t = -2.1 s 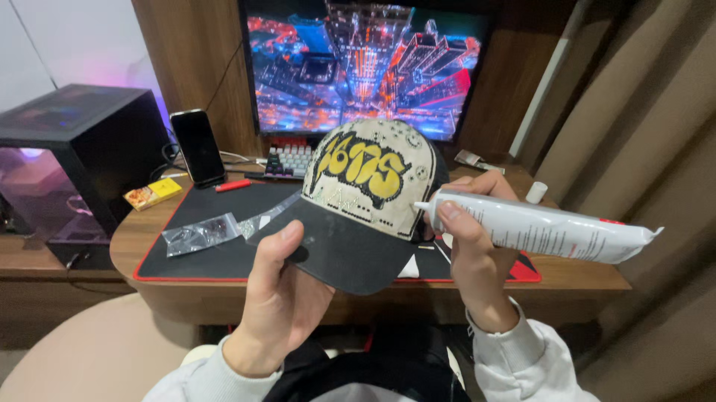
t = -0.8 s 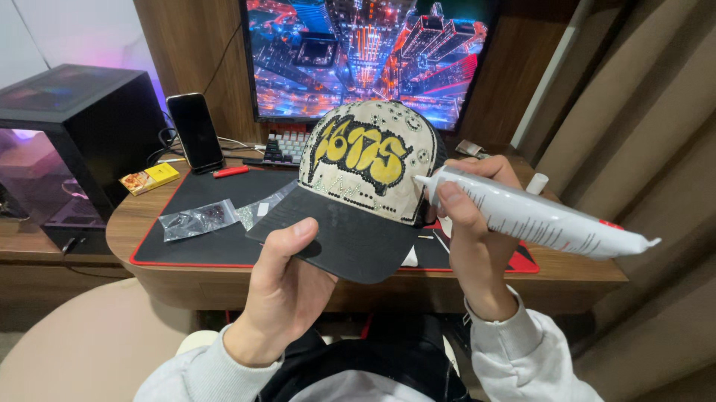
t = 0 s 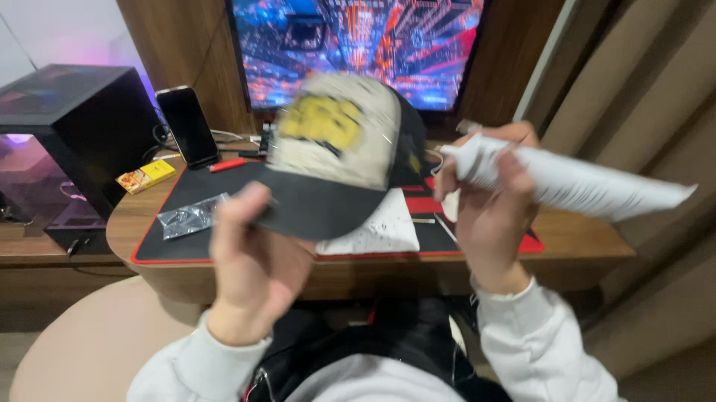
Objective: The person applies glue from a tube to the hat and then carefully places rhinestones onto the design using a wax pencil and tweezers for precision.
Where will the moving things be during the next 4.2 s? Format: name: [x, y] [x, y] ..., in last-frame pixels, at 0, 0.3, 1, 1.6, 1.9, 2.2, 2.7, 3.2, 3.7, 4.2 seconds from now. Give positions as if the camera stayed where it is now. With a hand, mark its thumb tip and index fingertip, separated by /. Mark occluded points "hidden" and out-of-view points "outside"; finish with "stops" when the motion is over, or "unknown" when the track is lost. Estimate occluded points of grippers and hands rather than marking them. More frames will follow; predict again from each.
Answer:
black and cream cap with yellow lettering: [330, 156] [183, 99] [185, 112] [214, 123] [194, 122] [196, 119] [190, 116] [235, 134] [307, 157] [345, 188]
silver glue tube: [565, 179] [503, 135] [422, 163] [402, 148] [386, 147] [385, 182] [388, 177] [388, 177] hidden hidden
cotton swab: [423, 221] [423, 221] [423, 221] [423, 221] [423, 221] [423, 221] [423, 221] [409, 215] [447, 145] [424, 180]
left hand: [260, 191]/[289, 172] [75, 153]/[107, 73] [84, 132]/[126, 91] [120, 144]/[185, 124] [94, 145]/[164, 119] [98, 144]/[134, 99] [75, 197]/[114, 145] [186, 169]/[210, 124] [211, 171]/[253, 162] [230, 185]/[298, 164]
right hand: [505, 153]/[488, 148] [440, 129]/[453, 100] [413, 140]/[425, 135] [386, 146]/[396, 137] [394, 162]/[385, 149] [403, 184]/[374, 181] [459, 160]/[448, 147] [418, 214]/[415, 217] [451, 146]/[447, 147] [437, 179]/[438, 175]

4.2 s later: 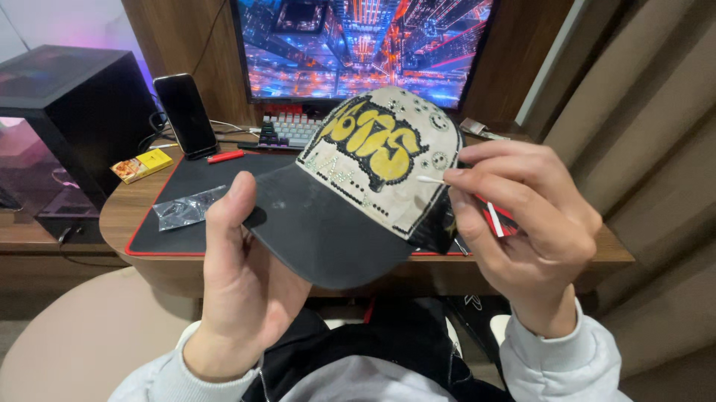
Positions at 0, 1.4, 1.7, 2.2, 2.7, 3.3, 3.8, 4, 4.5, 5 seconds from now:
black and cream cap with yellow lettering: [358, 188] [348, 191] [349, 189] [348, 189] stops
cotton swab: [443, 182] [437, 196] [437, 198] [433, 187] [430, 200] [422, 203] [421, 196] [422, 196] [420, 199] [429, 199]
left hand: [240, 180]/[311, 161] [242, 190]/[313, 168] [244, 188]/[315, 168] [248, 189]/[317, 170] [243, 187]/[310, 169] [247, 192]/[320, 162] [259, 197]/[328, 156] [259, 196]/[326, 157] [258, 195]/[329, 158] [243, 191]/[306, 175]
right hand: [453, 182]/[454, 178] [454, 185]/[448, 195] [457, 186]/[450, 198] [448, 185]/[445, 186] [451, 188]/[442, 198] [437, 193]/[435, 198] [435, 191]/[435, 195] [434, 192]/[436, 194] [434, 192]/[432, 194] [446, 190]/[445, 198]

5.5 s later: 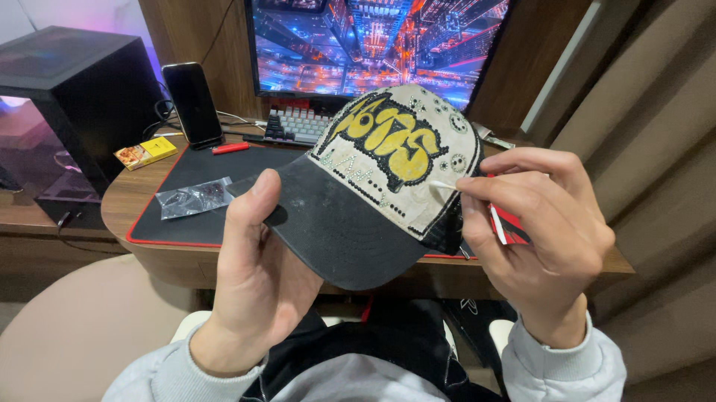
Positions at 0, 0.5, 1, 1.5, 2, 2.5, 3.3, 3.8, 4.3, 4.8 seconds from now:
black and cream cap with yellow lettering: [364, 183] [365, 185] [370, 184] [379, 186] [371, 182] [370, 181] [175, 98] [186, 101] [191, 102] [196, 101]
cotton swab: [455, 188] [455, 191] [464, 193] [454, 194] [429, 194] [440, 189] [411, 200] [422, 210] stops
white wax pen with pink end: [497, 226] [497, 226] [497, 226] [497, 226] [497, 226] [497, 226] [497, 226] [497, 226] [490, 220] [393, 154]
left hand: [264, 176]/[339, 155] [264, 175]/[332, 159] [240, 159]/[347, 141] [240, 149]/[355, 150] [239, 153]/[355, 144] [238, 153]/[345, 142] [56, 118]/[117, 69] [90, 126]/[134, 69] [85, 127]/[140, 73] [34, 130]/[134, 63]
right hand: [467, 183]/[465, 187] [468, 186]/[466, 190] [479, 188]/[474, 194] [466, 189]/[464, 191] [443, 192]/[440, 192] [455, 188]/[450, 192] [417, 206]/[415, 206] [462, 229]/[465, 227] [497, 228]/[500, 217] [403, 160]/[399, 163]

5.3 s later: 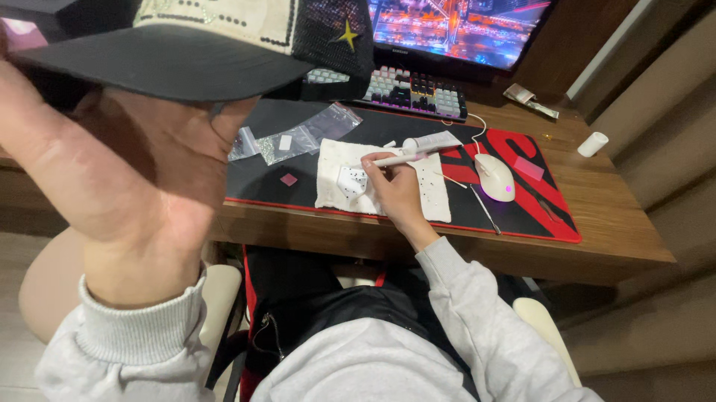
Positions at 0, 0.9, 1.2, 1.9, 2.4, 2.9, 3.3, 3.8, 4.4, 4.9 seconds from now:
black and cream cap with yellow lettering: [213, 36] [244, 40] [265, 45] [395, 132] [401, 144] [399, 144] [399, 145] [400, 140] [238, 48] [245, 57]
white wax pen with pink end: [397, 160] [380, 155] [412, 149] hidden hidden hidden hidden hidden [394, 143] [382, 143]
left hand: outside [6, 27]/outside [94, 24]/outside [365, 203]/[364, 152] [386, 229]/[383, 163] [385, 231]/[383, 163] [388, 234]/[391, 167] [351, 202]/[384, 164] [155, 100]/[176, 97] [174, 98]/[191, 95]
right hand: [365, 161]/[362, 162] [356, 167]/[357, 177] [381, 152]/[379, 165] [527, 144]/[523, 135] [520, 158]/[523, 152] [519, 156]/[519, 152] [519, 156]/[517, 151] [591, 143]/[582, 143] [355, 158]/[356, 162] [352, 158]/[353, 163]

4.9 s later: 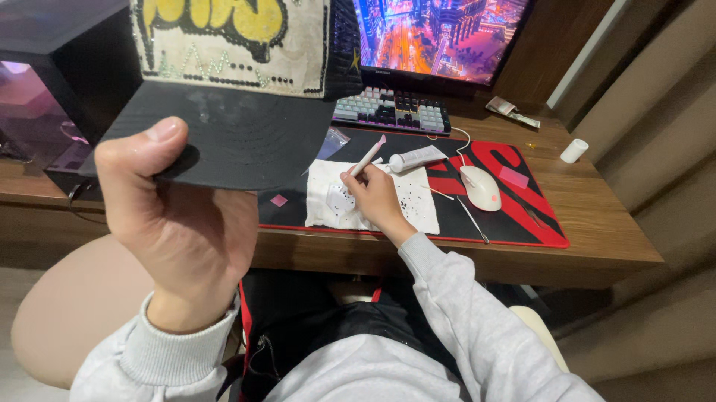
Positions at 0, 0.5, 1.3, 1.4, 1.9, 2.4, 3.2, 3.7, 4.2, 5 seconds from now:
black and cream cap with yellow lettering: [229, 85] [251, 91] [367, 145] [376, 151] [376, 154] [373, 154] [376, 149] [294, 101] [272, 93] [283, 99]
white wax pen with pink end: [367, 157] [365, 159] [579, 182] [576, 194] [592, 204] [589, 206] [611, 193] [442, 152] [371, 160] [357, 169]
left hand: [164, 125]/[179, 122] [185, 132]/[198, 114] [315, 190]/[329, 156] [324, 205]/[337, 150] [334, 231]/[343, 172] [335, 232]/[339, 174] [317, 210]/[337, 164] [222, 145]/[249, 104] [199, 125]/[219, 128] [221, 124]/[233, 109]
right hand: [343, 174]/[345, 178] [342, 175]/[345, 182] [484, 162]/[485, 155] [479, 168]/[476, 162] [488, 173]/[488, 167] [487, 173]/[484, 168] [526, 168]/[521, 165] [408, 149]/[404, 155] [344, 177]/[346, 184] [334, 188]/[337, 199]

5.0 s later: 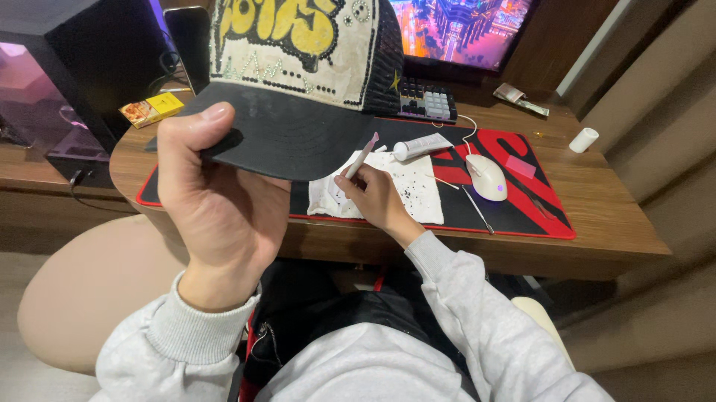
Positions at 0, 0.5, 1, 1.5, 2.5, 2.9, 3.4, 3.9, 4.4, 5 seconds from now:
black and cream cap with yellow lettering: [285, 84] [293, 85] [376, 134] [378, 144] [350, 109] [303, 84] [303, 91] [309, 93] [317, 94] [322, 96]
white wax pen with pink end: [361, 157] [408, 140] [605, 149] [591, 164] [554, 118] [395, 147] [381, 151] [387, 144] [386, 149] [392, 152]
left hand: [219, 110]/[232, 94] [231, 117]/[246, 96] [314, 169]/[325, 148] [331, 198]/[342, 155] [283, 147]/[301, 127] [219, 113]/[246, 94] [233, 113]/[251, 90] [241, 116]/[265, 96] [249, 121]/[279, 92] [258, 120]/[280, 98]
right hand: [337, 177]/[341, 188] [378, 149]/[373, 152] [502, 135]/[495, 138] [488, 145]/[484, 143] [539, 97]/[516, 106] [360, 161]/[361, 167] [359, 172]/[360, 181] [358, 175]/[365, 185] [363, 173]/[371, 186] [364, 171]/[372, 180]

